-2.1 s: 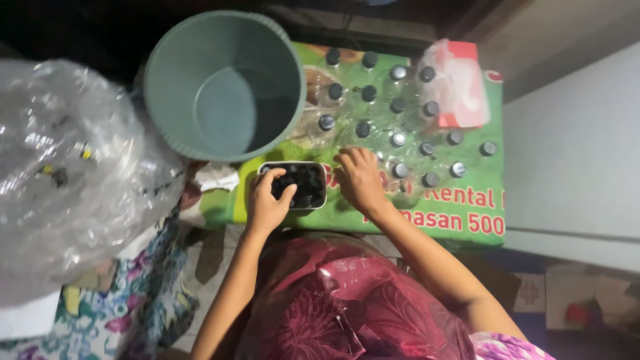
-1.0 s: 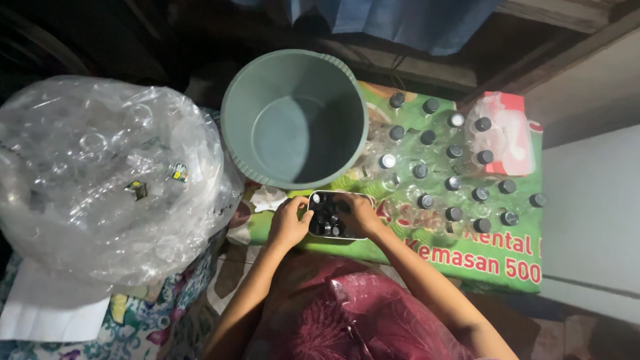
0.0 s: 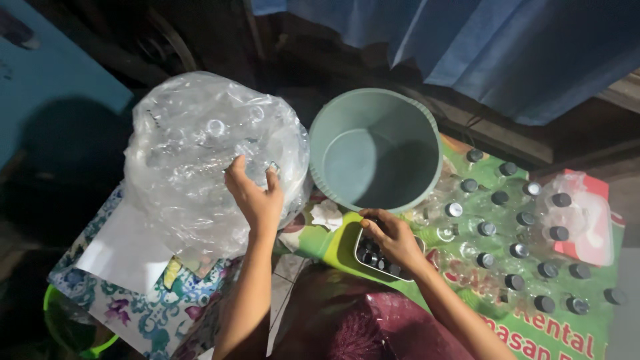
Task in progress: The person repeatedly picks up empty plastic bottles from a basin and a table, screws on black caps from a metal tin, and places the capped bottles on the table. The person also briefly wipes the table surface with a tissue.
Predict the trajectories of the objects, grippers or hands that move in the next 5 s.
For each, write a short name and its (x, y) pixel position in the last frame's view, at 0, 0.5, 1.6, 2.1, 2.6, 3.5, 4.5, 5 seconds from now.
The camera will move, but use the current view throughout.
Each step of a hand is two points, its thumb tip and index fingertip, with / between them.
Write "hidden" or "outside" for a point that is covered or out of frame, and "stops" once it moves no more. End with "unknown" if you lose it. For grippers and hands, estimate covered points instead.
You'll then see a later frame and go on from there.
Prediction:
clear plastic bottle: hidden (260, 155) (350, 198) (375, 242) (381, 256) (372, 261) (558, 319) (601, 354)
black bottle cap: hidden hidden (390, 250) (435, 211) (437, 204) (404, 217) (637, 315) outside
left hand: (270, 173)/(243, 158) (284, 169)/(239, 154) (364, 212)/(349, 169) (386, 247)/(386, 207) (394, 267)/(398, 223) (377, 271)/(387, 229) (447, 298)/(455, 265) (508, 331)/(513, 299)
right hand: (367, 222)/(361, 215) (374, 196)/(347, 199) (382, 256)/(385, 250) (420, 218)/(422, 203) (435, 205)/(424, 193) (395, 222)/(393, 210) (566, 310)/(603, 292) (619, 358)/outside

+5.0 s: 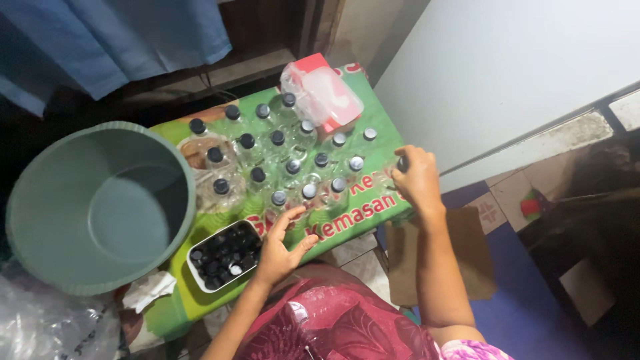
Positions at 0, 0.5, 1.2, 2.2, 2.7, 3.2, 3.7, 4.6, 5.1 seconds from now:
clear plastic bottle: (386, 177) (373, 174) (367, 167) stops
black bottle cap: (402, 163) (386, 162) hidden (343, 172) stops
clear plastic bottle with small label: hidden hidden hidden hidden outside outside (86, 319) (147, 309) (153, 307)
black bottle cap: hidden hidden hidden hidden hidden hidden hidden (121, 248) (117, 264)
left hand: (316, 238)/(303, 209) (335, 224)/(320, 197) (316, 226)/(300, 202) outside outside outside (75, 308)/(57, 293) (126, 284)/(125, 270) (131, 285)/(131, 270)
right hand: (395, 169)/(399, 152) (379, 169)/(381, 156) (359, 153)/(365, 128) (169, 243)/(159, 231) (230, 254)/(221, 242) (225, 236)/(225, 230) (229, 259)/(215, 251) (117, 255)/(108, 244) (111, 275)/(103, 266)

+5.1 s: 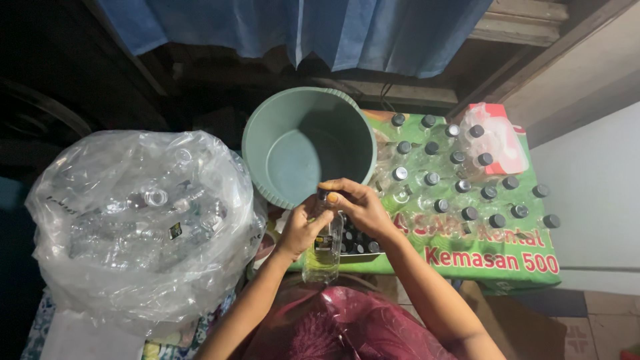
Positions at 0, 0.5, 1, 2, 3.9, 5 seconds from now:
white-rimmed tin of black caps: (355, 238) (355, 238) (360, 234) (337, 237) stops
clear plastic bottle with small label: (323, 240) (336, 226) (413, 199) (407, 210) (404, 218) (404, 218)
black bottle cap: (325, 193) (349, 183) (435, 173) (414, 197) (413, 206) (413, 206)
clear plastic bottle with black and yellow label: hidden hidden hidden hidden (144, 199) (313, 259)
left hand: (329, 213)/(332, 202) (337, 233)/(331, 203) (338, 262)/(343, 243) (309, 264)/(314, 246) (171, 206)/(147, 175) (323, 213)/(326, 209)
right hand: (331, 198)/(322, 189) (338, 206)/(342, 181) (410, 194)/(427, 170) (401, 208)/(410, 191) (342, 229)/(340, 214) (353, 199)/(345, 187)

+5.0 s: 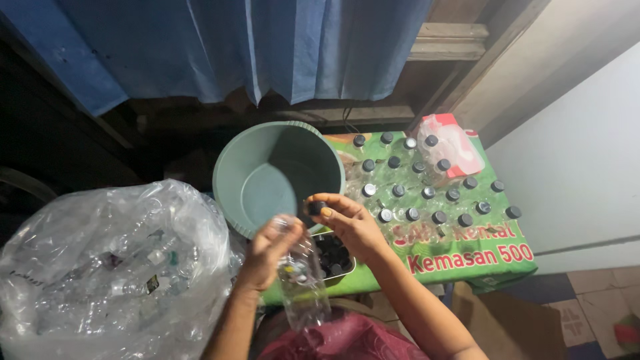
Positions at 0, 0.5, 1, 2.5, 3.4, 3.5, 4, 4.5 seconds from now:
clear plastic bottle with black and yellow label: (299, 275) (306, 278) (303, 290) (386, 244) (390, 237) stops
black bottle cap: (315, 209) (304, 218) (302, 231) (398, 232) (404, 223) (404, 223) (404, 223) hidden
clear plastic bottle: hidden hidden hidden hidden (174, 249) (176, 255) (167, 254) (274, 224)
black bottle cap: hidden hidden hidden hidden hidden hidden (332, 243) (381, 230)
left hand: (299, 227)/(301, 224) (312, 241)/(315, 227) (313, 255)/(316, 246) (289, 245)/(285, 226) (178, 260)/(177, 243) (189, 263)/(186, 245) (183, 268)/(176, 254) (252, 220)/(245, 191)
right hand: (325, 210)/(316, 200) (310, 226)/(300, 212) (301, 240)/(298, 227) (390, 239)/(395, 224) (325, 248)/(326, 248) (327, 248)/(327, 248) (326, 247)/(330, 243) (385, 236)/(390, 226)

